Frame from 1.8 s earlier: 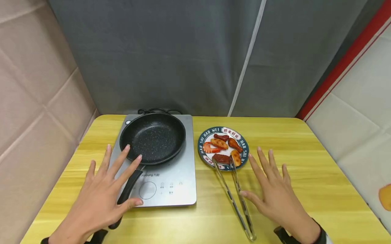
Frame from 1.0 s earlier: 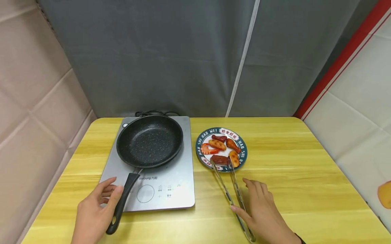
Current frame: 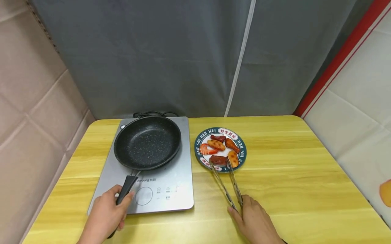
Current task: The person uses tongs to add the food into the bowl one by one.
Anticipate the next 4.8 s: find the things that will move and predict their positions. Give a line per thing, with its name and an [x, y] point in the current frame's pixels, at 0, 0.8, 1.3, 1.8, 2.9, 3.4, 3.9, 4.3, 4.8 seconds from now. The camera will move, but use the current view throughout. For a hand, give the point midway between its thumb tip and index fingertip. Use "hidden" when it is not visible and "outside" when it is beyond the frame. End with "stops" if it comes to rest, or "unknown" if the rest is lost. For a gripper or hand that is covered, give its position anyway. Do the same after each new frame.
metal tongs: [230, 192] [238, 156] [251, 143] [250, 149] [246, 151] [246, 150] [243, 147] [238, 144] [222, 139]
orange chicken drumstick: [232, 144] [232, 144] [232, 144] [232, 144] [231, 143] [231, 142] [227, 139] [221, 136] [202, 129]
right hand: [236, 207] [250, 173] [261, 156] [261, 160] [259, 163] [259, 164] [257, 161] [250, 157] [234, 150]

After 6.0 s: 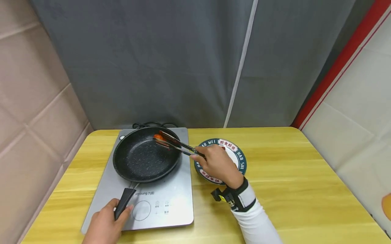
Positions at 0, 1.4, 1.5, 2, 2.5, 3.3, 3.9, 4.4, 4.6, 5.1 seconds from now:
metal tongs: [180, 145] [173, 144] [172, 144] [171, 143] [173, 144] [205, 133] [231, 144] [242, 147] [240, 149] [237, 150]
right hand: [192, 156] [183, 154] [182, 154] [181, 155] [182, 155] [221, 144] [245, 155] [256, 157] [256, 158] [252, 159]

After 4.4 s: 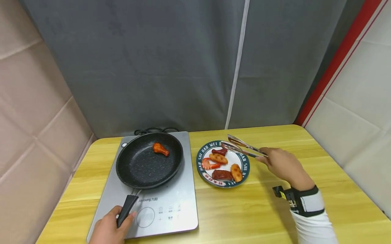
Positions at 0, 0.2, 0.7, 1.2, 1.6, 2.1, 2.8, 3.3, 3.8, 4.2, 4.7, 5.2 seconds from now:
metal tongs: [244, 148] [242, 150] [239, 151] [238, 153] [238, 154] [234, 148] [200, 148] [173, 151] [160, 150] [159, 150] stops
dark red chicken drumstick: [220, 152] [220, 152] [220, 152] [219, 150] [220, 151] [213, 146] [176, 147] [149, 154] [140, 153] stops
right hand: [258, 158] [258, 158] [255, 160] [252, 162] [253, 163] [250, 159] [217, 156] [190, 158] [177, 155] [173, 155] [170, 153] [171, 152]

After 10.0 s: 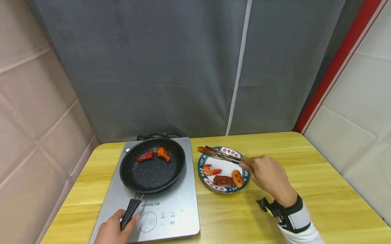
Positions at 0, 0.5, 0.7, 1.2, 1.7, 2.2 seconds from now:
metal tongs: [225, 155] [191, 157] [179, 162] [165, 159] [162, 160] hidden
orange grilled chicken wing: [206, 150] [171, 154] [160, 161] [147, 161] [145, 163] hidden
right hand: [241, 164] [210, 166] [196, 168] [183, 163] [179, 160] unknown

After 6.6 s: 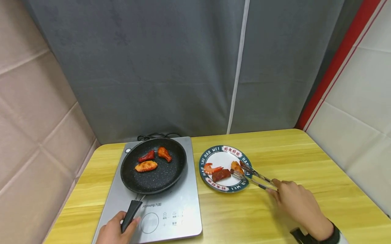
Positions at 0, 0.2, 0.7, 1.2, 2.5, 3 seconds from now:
metal tongs: [257, 178] [255, 176] [253, 172] [253, 170] [212, 157] [190, 161]
orange grilled chicken wing: [237, 169] [237, 167] [236, 165] [236, 164] [191, 153] [172, 160]
right hand: [271, 189] [269, 187] [270, 187] [271, 185] [231, 168] [208, 170]

